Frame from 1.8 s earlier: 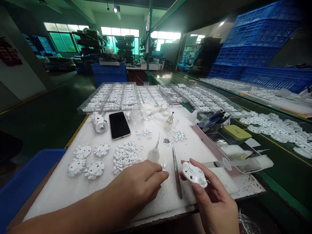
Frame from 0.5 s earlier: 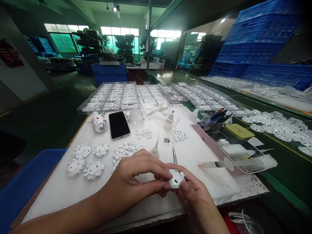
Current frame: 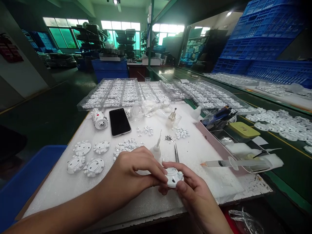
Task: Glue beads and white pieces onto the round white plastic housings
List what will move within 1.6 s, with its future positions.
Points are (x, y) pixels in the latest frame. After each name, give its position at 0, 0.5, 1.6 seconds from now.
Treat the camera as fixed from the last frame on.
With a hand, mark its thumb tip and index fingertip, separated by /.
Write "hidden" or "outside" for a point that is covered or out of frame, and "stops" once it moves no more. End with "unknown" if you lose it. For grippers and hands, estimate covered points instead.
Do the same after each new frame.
round white plastic housing: (173, 177) (174, 173) (162, 181)
left hand: (169, 181)/(170, 185) (163, 181)/(179, 165) (162, 188)/(173, 174)
right hand: (178, 181)/(164, 165) (178, 168)/(161, 163) (171, 193)/(172, 181)

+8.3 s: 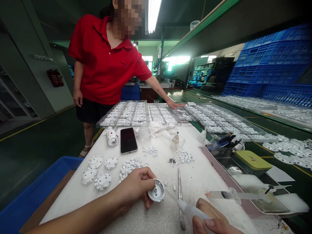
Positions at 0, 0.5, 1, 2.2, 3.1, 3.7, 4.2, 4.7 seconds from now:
thin metal applicator rod: (176, 136) (176, 136) (176, 136) (178, 139) (219, 170) (187, 209) (167, 197) (164, 193)

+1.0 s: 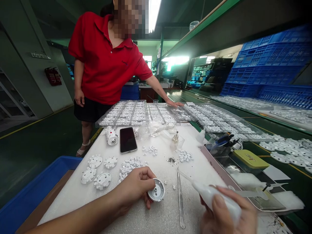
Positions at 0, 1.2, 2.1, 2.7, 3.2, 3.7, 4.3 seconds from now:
thin metal applicator rod: (176, 135) (177, 139) (219, 168) (187, 207) (168, 196) (165, 192) (165, 192)

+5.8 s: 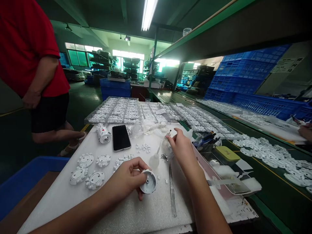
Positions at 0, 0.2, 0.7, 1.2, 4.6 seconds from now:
round white plastic housing: (148, 181) (149, 175) (154, 188) (180, 203) (176, 195)
left hand: (150, 177)/(149, 175) (144, 175)/(147, 170) (146, 189)/(159, 185) (150, 184)/(159, 178) (165, 173)/(168, 171)
right hand: (168, 135)/(172, 131) (165, 158)/(165, 151) (161, 190)/(158, 185) (185, 206)/(185, 199) (180, 195)/(183, 187)

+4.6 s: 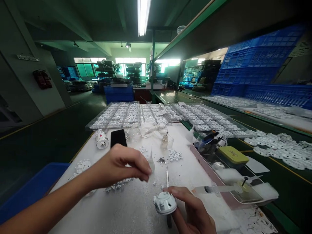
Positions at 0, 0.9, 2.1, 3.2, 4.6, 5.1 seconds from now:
round white plastic housing: (165, 203) (152, 212) (156, 200) (157, 196) (151, 203) (150, 205)
left hand: (148, 178)/(151, 177) (155, 199)/(161, 206) (156, 211)/(156, 192) (154, 206)/(156, 187) (155, 191)/(163, 195) (151, 200)/(155, 198)
right hand: (171, 203)/(172, 194) (158, 202)/(157, 197) (163, 206)/(162, 199) (162, 198)/(168, 191) unknown

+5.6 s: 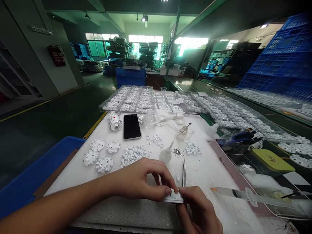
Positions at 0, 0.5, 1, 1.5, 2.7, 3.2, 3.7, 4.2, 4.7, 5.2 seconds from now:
round white plastic housing: (174, 196) (170, 193) (170, 192) (171, 194) (181, 192) (181, 190) (178, 190) (175, 189) (176, 190) (177, 192)
left hand: (172, 195)/(178, 194) (166, 195)/(170, 192) (168, 191)/(171, 190) (168, 193)/(172, 191) (185, 220)/(188, 181) (184, 227)/(188, 178) (182, 218)/(187, 183) (180, 205)/(182, 186) (178, 203)/(184, 188) (178, 187)/(183, 186)

